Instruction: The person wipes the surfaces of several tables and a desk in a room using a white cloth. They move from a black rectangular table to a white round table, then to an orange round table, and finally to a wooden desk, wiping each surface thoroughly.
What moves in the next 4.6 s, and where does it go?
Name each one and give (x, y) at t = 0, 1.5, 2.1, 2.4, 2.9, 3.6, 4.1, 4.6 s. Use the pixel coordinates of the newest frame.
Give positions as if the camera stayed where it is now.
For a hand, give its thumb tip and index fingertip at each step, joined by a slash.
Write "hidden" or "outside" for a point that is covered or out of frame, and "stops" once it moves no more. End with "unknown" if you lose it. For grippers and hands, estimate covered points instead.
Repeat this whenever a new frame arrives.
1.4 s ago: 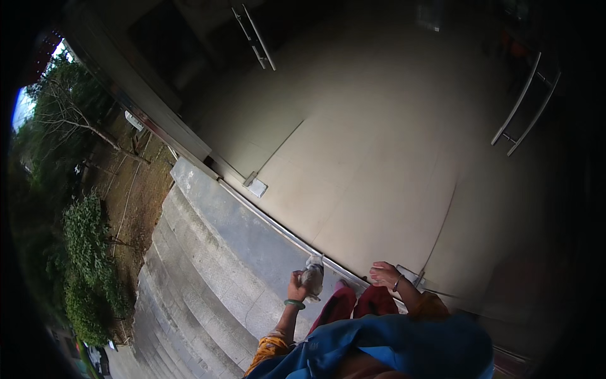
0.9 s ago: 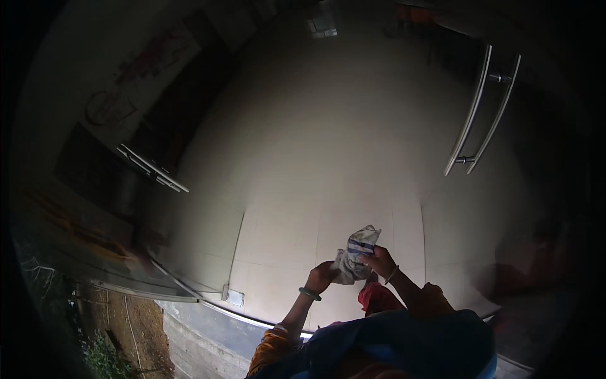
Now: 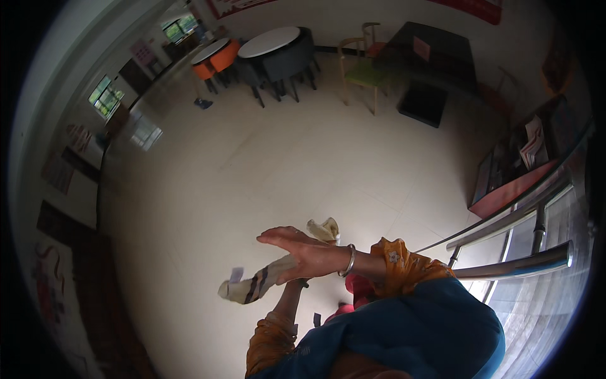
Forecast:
white cleaning cloth: (268, 277) (458, 112) (482, 60) (510, 69) (536, 121) (533, 137) (514, 106) (472, 73)
left hand: (333, 262)/(321, 233) (445, 98)/(446, 99) (468, 33)/(465, 37) (493, 45)/(492, 47) (528, 108)/(533, 122) (539, 125)/(539, 130) (512, 94)/(510, 102) (463, 75)/(455, 72)
right hand: (281, 278)/(262, 238) (474, 120)/(473, 122) (496, 86)/(495, 85) (531, 94)/(530, 94) (546, 126)/(546, 132) (539, 147)/(540, 150) (518, 111)/(517, 111) (484, 71)/(482, 73)

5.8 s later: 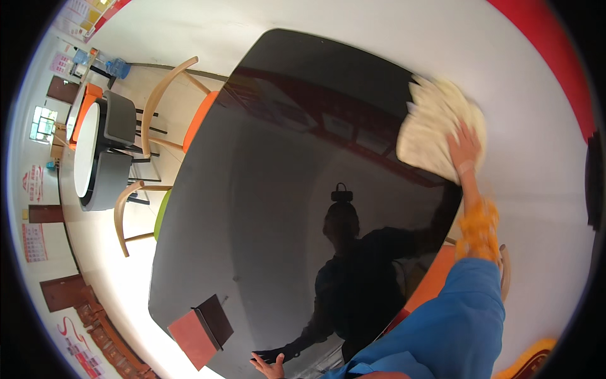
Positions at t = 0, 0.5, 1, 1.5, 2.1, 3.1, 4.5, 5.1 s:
white cleaning cloth: (439, 128) (425, 87) (213, 111) (236, 151) (280, 314) (430, 209) (239, 193) (162, 265)
red tabletop sign stand: (194, 338) (194, 338) (194, 338) (194, 338) (194, 338) (192, 330) outside outside
left hand: (282, 357)/(253, 354) (291, 357)/(259, 356) (291, 364)/(265, 361) (296, 355)/(262, 354) (286, 348)/(258, 342) (197, 344)/(181, 336) outside outside
right hand: (450, 137)/(456, 127) (399, 90)/(404, 79) (200, 136)/(199, 134) (236, 166)/(235, 155) (298, 343)/(288, 338) (412, 219)/(425, 199) (248, 214)/(248, 194) (168, 284)/(163, 276)

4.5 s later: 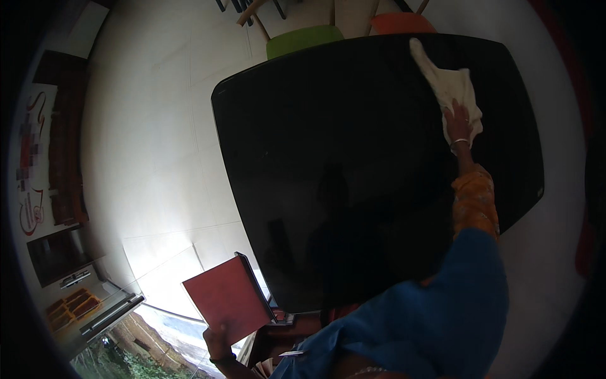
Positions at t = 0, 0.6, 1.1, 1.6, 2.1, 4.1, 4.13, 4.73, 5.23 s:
white cleaning cloth: (454, 95) (310, 64) (289, 145) (335, 277) (461, 232) (418, 299) (420, 297) (451, 308) (450, 307)
red tabletop sign stand: (228, 299) (261, 324) (259, 331) (245, 338) (274, 322) (279, 105) (276, 105) (298, 122) (298, 122)
left hand: (223, 324)/(224, 321) (263, 345)/(263, 343) (266, 358)/(265, 355) (254, 362)/(257, 355) (274, 346)/(271, 338) (281, 103)/(270, 110) (275, 102)/(265, 109) (379, 214)/(384, 201) (457, 289)/(463, 279)
right hand: (446, 111)/(454, 101) (287, 86)/(291, 75) (295, 183)/(288, 173) (350, 294)/(345, 291) (472, 227)/(460, 226) (425, 310)/(433, 302) (424, 308)/(431, 299) (457, 317)/(457, 315) (456, 310)/(451, 303)

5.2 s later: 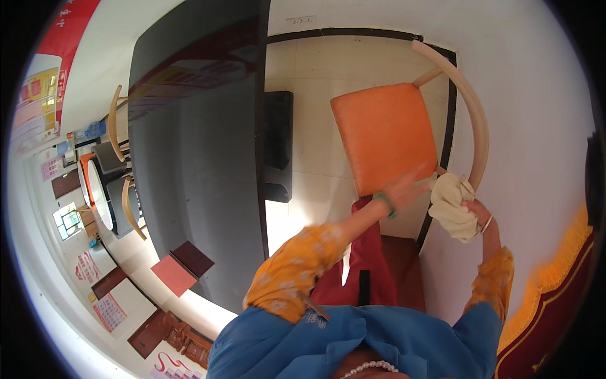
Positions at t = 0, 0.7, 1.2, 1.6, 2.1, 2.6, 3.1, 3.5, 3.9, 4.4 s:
white cleaning cloth: (453, 206) (338, 212) (329, 200) (344, 242) (319, 207) (259, 296) (204, 318) (167, 289) (135, 250) (81, 231)
wooden chair with orange seat: (386, 136) (333, 125) (313, 127) (308, 175) (308, 175) (308, 175) (308, 175) hidden hidden hidden
left hand: (422, 190)/(421, 166) (388, 160)/(378, 130) (378, 172)/(362, 136) (270, 294)/(263, 283) (271, 323)/(268, 318) (267, 325)/(265, 320) (226, 317)/(226, 313) (198, 308)/(199, 305) (214, 318)/(216, 317) (157, 287)/(158, 286)
right hand: (463, 204)/(454, 196) (335, 214)/(348, 191) (343, 212)/(341, 193) (352, 246)/(347, 228) (304, 210)/(315, 180) (272, 310)/(260, 302) (201, 319)/(202, 312) (159, 284)/(161, 281) (127, 246)/(130, 243) (80, 233)/(75, 231)

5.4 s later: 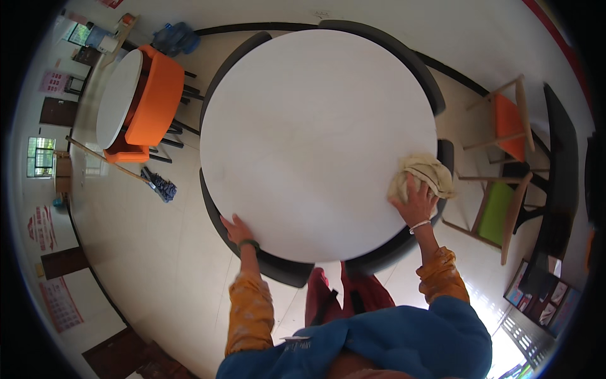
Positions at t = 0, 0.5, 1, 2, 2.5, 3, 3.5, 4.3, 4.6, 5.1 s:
white cleaning cloth: (422, 180) (311, 42) (276, 209) (374, 205) (222, 193) (297, 185) (261, 66) (145, 93) (214, 71) (146, 42)
left hand: (232, 216)/(218, 217) (237, 225)/(224, 226) (230, 233)/(228, 230) (187, 259)/(182, 253) (181, 238)/(180, 231) (157, 240)/(158, 238) (137, 210)/(141, 208) (134, 169)/(137, 169) (128, 178)/(131, 177) (111, 150)/(110, 149)
right hand: (399, 197)/(414, 173) (294, 62)/(293, 48) (297, 222)/(289, 222) (362, 224)/(364, 215) (217, 211)/(214, 204) (300, 216)/(320, 213) (252, 90)/(267, 78) (122, 104)/(134, 99) (210, 84)/(215, 74) (143, 49)/(148, 40)

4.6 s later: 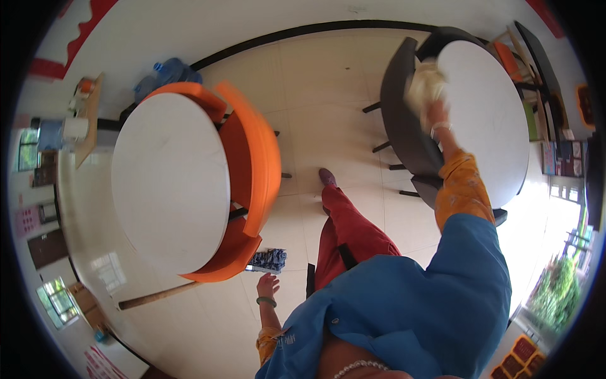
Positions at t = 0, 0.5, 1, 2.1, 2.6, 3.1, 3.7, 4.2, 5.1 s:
white cleaning cloth: (426, 87) (303, 47) (187, 138) (195, 166) (166, 202) (225, 186) (231, 271) (261, 306) (145, 262)
left hand: (271, 280)/(269, 277) (215, 268)/(210, 268) (201, 267)/(200, 276) (208, 275)/(213, 275) (200, 270)/(202, 269) (298, 335)/(299, 332) (290, 370)/(291, 367) (257, 373)/(258, 372) (174, 345)/(175, 344)
right hand: (427, 101)/(430, 90) (313, 57)/(311, 42) (181, 150)/(172, 125) (205, 169)/(189, 176) (172, 218)/(163, 213) (219, 193)/(209, 180) (234, 262)/(223, 264) (250, 297)/(243, 285) (143, 261)/(142, 246)

